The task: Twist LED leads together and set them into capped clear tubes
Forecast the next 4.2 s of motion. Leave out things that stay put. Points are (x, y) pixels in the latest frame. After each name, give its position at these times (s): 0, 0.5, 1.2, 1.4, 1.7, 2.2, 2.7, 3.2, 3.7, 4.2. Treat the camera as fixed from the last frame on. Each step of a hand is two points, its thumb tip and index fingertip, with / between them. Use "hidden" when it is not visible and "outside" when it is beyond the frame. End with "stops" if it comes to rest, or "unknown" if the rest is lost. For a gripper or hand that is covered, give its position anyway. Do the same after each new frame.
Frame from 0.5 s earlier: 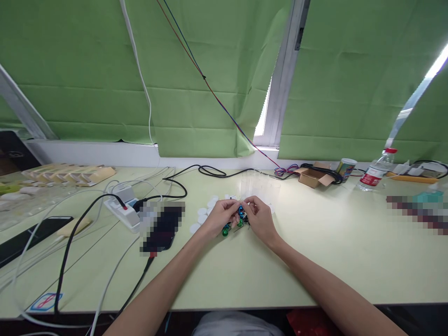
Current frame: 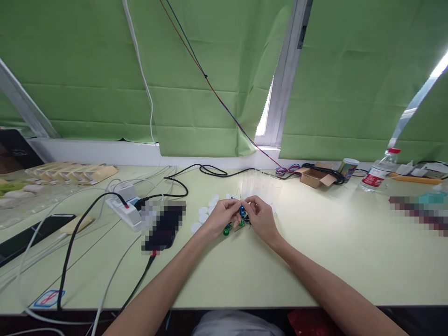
blue LEDs with wire leads: (242, 210) (242, 210) (233, 203) (234, 204) (235, 204) (235, 205) (237, 214) (241, 217) hidden hidden
left hand: (245, 202)/(246, 210) (245, 201)/(248, 210) (235, 196)/(235, 202) (236, 197)/(236, 204) (237, 197)/(236, 205) (237, 198)/(236, 205) (242, 202)/(240, 208) (241, 214)/(239, 219) (239, 218)/(239, 220) (222, 187)/(224, 196)
right hand: (245, 203)/(245, 208) (246, 203)/(245, 207) (237, 210)/(241, 223) (237, 211)/(239, 224) (237, 211)/(237, 223) (237, 212)/(238, 223) (242, 206)/(245, 219) (243, 204)/(248, 218) (239, 209)/(241, 218) (247, 202)/(250, 216)

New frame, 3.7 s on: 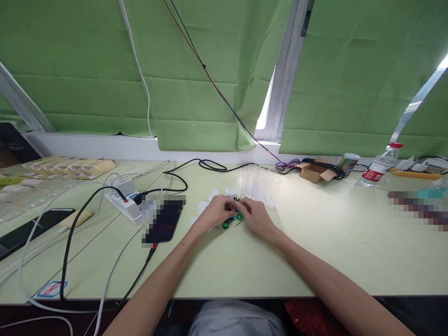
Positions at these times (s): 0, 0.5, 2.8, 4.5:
left hand: (238, 213)/(238, 214) (221, 181)/(223, 190) (217, 182)/(221, 193) (217, 182)/(221, 193)
right hand: (238, 203)/(240, 212) (246, 196)/(249, 210) unknown

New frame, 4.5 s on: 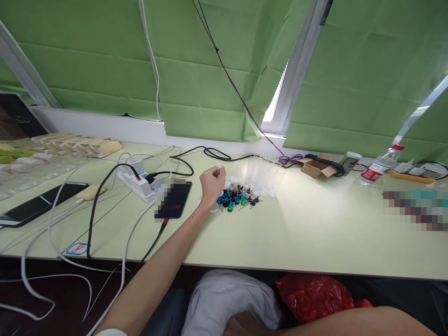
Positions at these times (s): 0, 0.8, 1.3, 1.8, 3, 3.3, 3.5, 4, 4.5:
left hand: (224, 168)/(226, 179) (224, 168)/(226, 179) (225, 170)/(226, 180) (227, 171)/(228, 182) (219, 177)/(219, 180) (221, 178)/(218, 180) (222, 179)/(218, 180) (222, 179)/(218, 179) (240, 181)/(237, 188)

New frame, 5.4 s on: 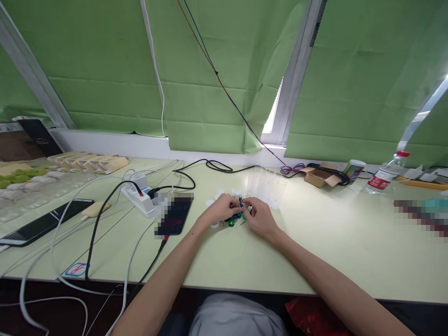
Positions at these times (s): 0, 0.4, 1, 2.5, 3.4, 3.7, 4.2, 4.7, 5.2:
blue LEDs with wire leads: (242, 207) (243, 212) (242, 210) (241, 205) (241, 204) (241, 204) (243, 201) (243, 199) (235, 197)
left hand: (243, 209)/(237, 215) (244, 205)/(239, 211) (244, 203)/(238, 204) (243, 190)/(240, 200) (244, 193)/(239, 203) (243, 194)/(239, 203) (246, 196)/(242, 203) (245, 196)/(244, 203) (239, 187)/(237, 194)
right hand: (246, 209)/(242, 205) (242, 216)/(239, 207) (239, 216)/(238, 210) (240, 208)/(238, 206) (240, 208)/(241, 208) (241, 208)/(240, 207) (244, 203)/(247, 201) (244, 202)/(250, 201) (248, 199)/(249, 204)

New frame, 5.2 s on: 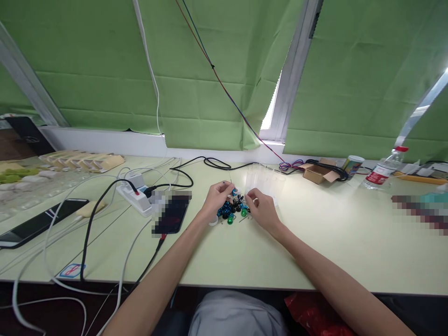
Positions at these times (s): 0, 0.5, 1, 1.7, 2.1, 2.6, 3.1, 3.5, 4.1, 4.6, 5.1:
blue LEDs with wire leads: (233, 194) (233, 195) (235, 197) (235, 196) (235, 197) (242, 203) (244, 204) (244, 205) (244, 205) (243, 203) (242, 202)
left hand: (237, 184)/(235, 191) (238, 187)/(235, 193) (240, 188)/(239, 194) (239, 187)/(239, 194) (239, 187)/(239, 196) (248, 194)/(246, 203) (249, 195)/(248, 203) (248, 196)/(247, 205) (247, 199)/(248, 206) (246, 197)/(244, 204) (245, 196)/(244, 203)
right hand: (247, 197)/(248, 201) (252, 211)/(251, 215) (253, 217)/(252, 219) (251, 215)/(253, 220) (249, 205)/(250, 209) (248, 196)/(249, 201) (247, 196)/(249, 202) (247, 197)/(248, 204) stops

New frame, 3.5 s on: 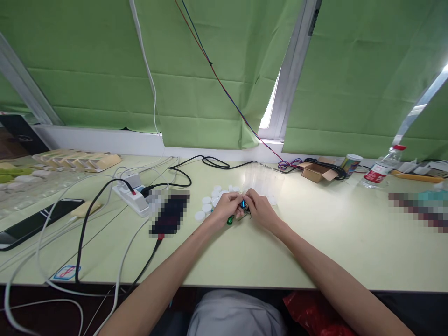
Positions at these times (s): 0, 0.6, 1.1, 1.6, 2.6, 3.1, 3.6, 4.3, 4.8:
blue LEDs with wire leads: (243, 204) (243, 204) (241, 203) (240, 201) (238, 200) (238, 200) (238, 199) (239, 199) (236, 196)
left hand: (246, 196)/(246, 204) (246, 198)/(246, 205) (244, 196)/(243, 204) (243, 195)/(242, 202) (239, 193)/(240, 198) (239, 193)/(242, 198) (238, 192)/(241, 196) (240, 192)/(243, 195) (235, 189)/(240, 194)
right hand: (246, 197)/(247, 203) (244, 198)/(246, 204) (242, 196)/(244, 202) (243, 196)/(244, 202) (241, 198)/(241, 203) (241, 199)/(239, 201) stops

